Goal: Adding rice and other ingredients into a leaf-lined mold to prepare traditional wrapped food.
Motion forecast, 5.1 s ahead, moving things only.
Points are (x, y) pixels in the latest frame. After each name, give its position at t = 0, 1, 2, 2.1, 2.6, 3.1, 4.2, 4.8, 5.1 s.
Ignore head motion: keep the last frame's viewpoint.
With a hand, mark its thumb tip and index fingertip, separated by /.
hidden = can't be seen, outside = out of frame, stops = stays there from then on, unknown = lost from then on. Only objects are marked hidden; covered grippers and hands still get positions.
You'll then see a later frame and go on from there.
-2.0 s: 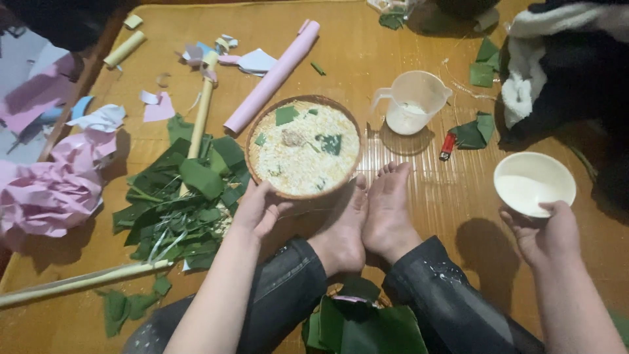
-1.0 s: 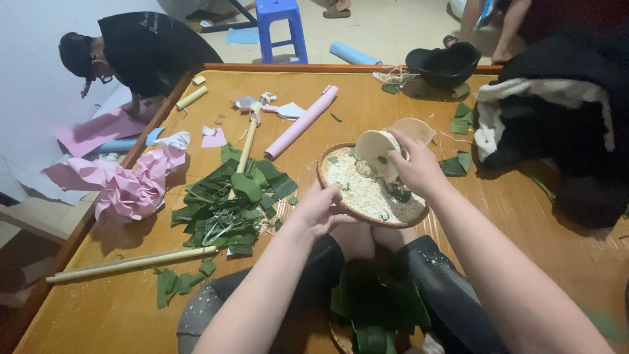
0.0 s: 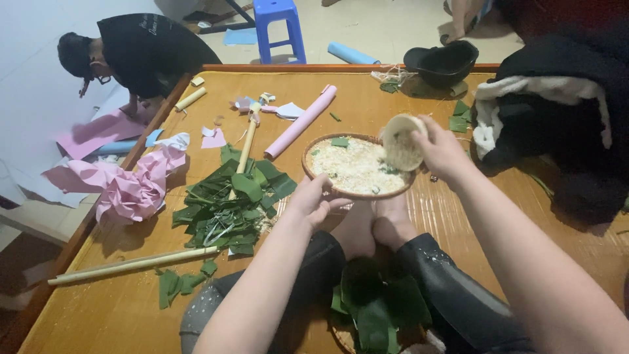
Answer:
round woven tray of rice: (358, 167) (359, 160) (354, 162) (352, 164) (320, 164) (327, 181) stops
small white floral bowl: (405, 142) (395, 141) (391, 137) (402, 130) (412, 240) (394, 301) (381, 289) (376, 293) (382, 286)
left hand: (331, 184)/(323, 165) (333, 178)/(325, 161) (335, 194)/(324, 172) (333, 198)/(320, 176) (312, 195)/(302, 185) (320, 207)/(310, 205) (333, 287)/(326, 299) (332, 289)/(327, 298) (330, 289)/(329, 294)
right hand: (407, 134)/(411, 119) (399, 133)/(399, 115) (423, 123)/(413, 139) (433, 121)/(420, 135) (441, 244)/(425, 233) (406, 313)/(414, 288) (381, 310)/(392, 276) (383, 320)/(385, 282) (391, 314)/(394, 277)

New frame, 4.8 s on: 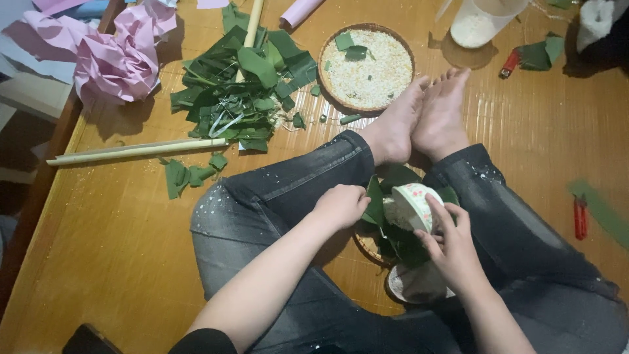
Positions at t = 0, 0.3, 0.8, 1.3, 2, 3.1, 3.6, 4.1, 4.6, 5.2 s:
small white floral bowl: (417, 208) (426, 202) (489, 164) (411, 49) (398, 50) (455, 118) (442, 218) (441, 219) (446, 220) (470, 166)
left hand: (364, 200)/(358, 207) (362, 199)/(360, 203) (350, 218)/(368, 227) (426, 39)/(453, 66) (337, 109)/(357, 119) (456, 80)/(476, 88) (386, 219)/(364, 233) (374, 218)/(367, 227) (374, 219)/(366, 229) (339, 176)/(332, 175)
right hand: (420, 236)/(429, 198) (431, 233)/(443, 195) (530, 175)/(504, 168) (416, 42)/(431, 33) (398, 60)/(414, 31) (491, 118)/(485, 103) (445, 231)/(461, 198) (436, 248)/(451, 211) (443, 251)/(459, 213) (506, 177)/(483, 165)

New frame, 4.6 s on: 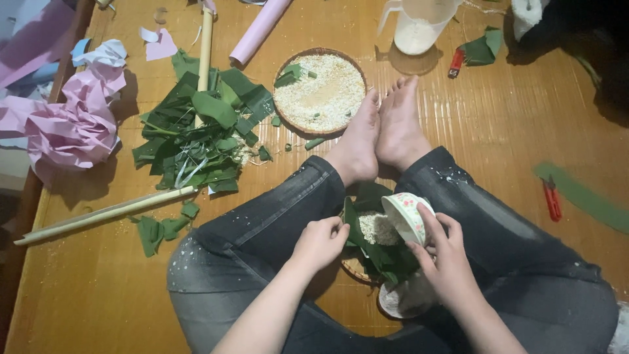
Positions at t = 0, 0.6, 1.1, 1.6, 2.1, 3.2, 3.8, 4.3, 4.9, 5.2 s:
small white floral bowl: (408, 218) (419, 165) (335, 70) (318, 81) stops
red thread snips: (551, 199) (551, 199) (551, 199) (543, 197) (535, 195) (564, 177) (400, 246) (390, 239) (384, 230) (385, 228)
left hand: (344, 229)/(339, 240) (301, 195)/(296, 195) (307, 186)/(299, 183) (305, 191)/(297, 186) (299, 200)/(297, 193) (299, 205)/(297, 197) (326, 212)/(318, 223) (343, 231)/(335, 241) stops
right hand: (412, 248)/(420, 210) (452, 170)/(434, 160) (334, 60)/(350, 56) (511, 117)/(524, 107) (527, 208)/(554, 211) (570, 187)/(566, 193) (407, 263)/(406, 242) (394, 251)/(401, 235) (387, 241)/(393, 230) (387, 241)/(392, 230)

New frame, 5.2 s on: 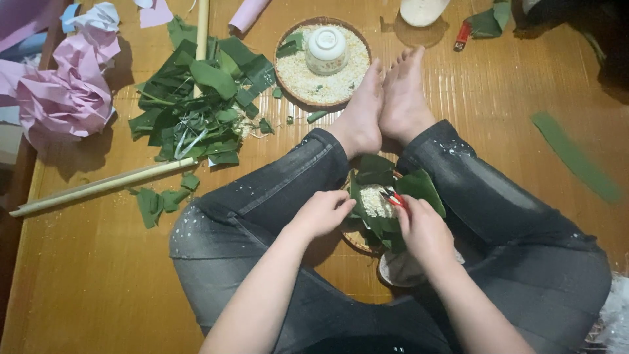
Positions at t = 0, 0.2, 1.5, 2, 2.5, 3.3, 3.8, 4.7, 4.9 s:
red thread snips: (395, 200) (396, 202) (499, 161) (519, 153) stops
frayed white woven sack: (614, 317) (614, 317) (614, 317) (614, 317) (614, 317) (614, 317) outside hidden hidden
left hand: (352, 203)/(344, 215) (351, 203)/(344, 215) (352, 215)/(339, 229) (349, 272)/(325, 268) (323, 289)/(316, 279) (329, 280)/(327, 270) (361, 279)/(350, 272) (363, 268)/(350, 265) (363, 267)/(351, 265)
right hand: (397, 211)/(401, 201) (402, 214)/(406, 202) (510, 177)/(506, 177) (544, 176)/(576, 162) (565, 318)/(595, 299) outside (436, 136)/(463, 113) (416, 44)/(404, 36) (396, 57)/(416, 29)

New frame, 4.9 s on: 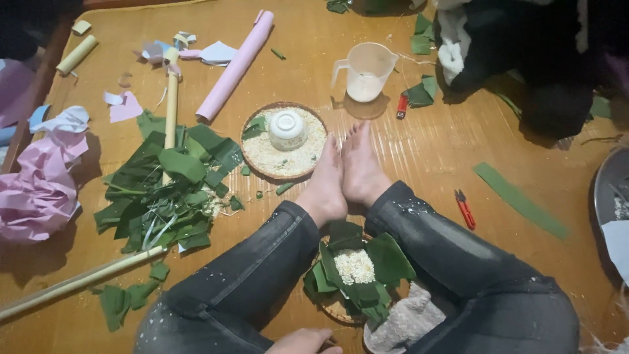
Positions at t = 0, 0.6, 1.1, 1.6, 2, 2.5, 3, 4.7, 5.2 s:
metal scissors: hidden hidden hidden hidden hidden hidden outside (373, 279) (371, 285)
left hand: (339, 351)/(328, 348) (332, 351)/(323, 349) (322, 352)/(318, 347) (320, 349)/(317, 345) (320, 353)/(316, 348) outside outside (303, 275)/(302, 302) (314, 282)/(309, 304)
right hand: (343, 144)/(357, 120) (339, 161)/(368, 126) (340, 160)/(365, 125) (385, 125)/(353, 131) (384, 129)/(355, 132) (393, 131)/(362, 134) (407, 136)/(356, 150) (394, 302)/(381, 282) (386, 298)/(379, 284)

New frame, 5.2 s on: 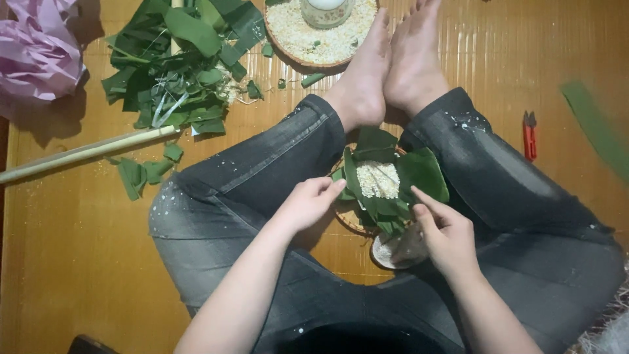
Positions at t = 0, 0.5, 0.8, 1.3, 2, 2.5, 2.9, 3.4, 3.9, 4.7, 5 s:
right hand: (419, 210)/(414, 194) (413, 213)/(406, 201) (417, 211)/(410, 201) (419, 216)/(414, 201) (407, 224)/(405, 203) (418, 228)/(411, 209) (428, 219)/(419, 205) (443, 213)/(430, 199) (432, 214)/(419, 202) (420, 214)/(408, 202) (428, 213)/(413, 201)

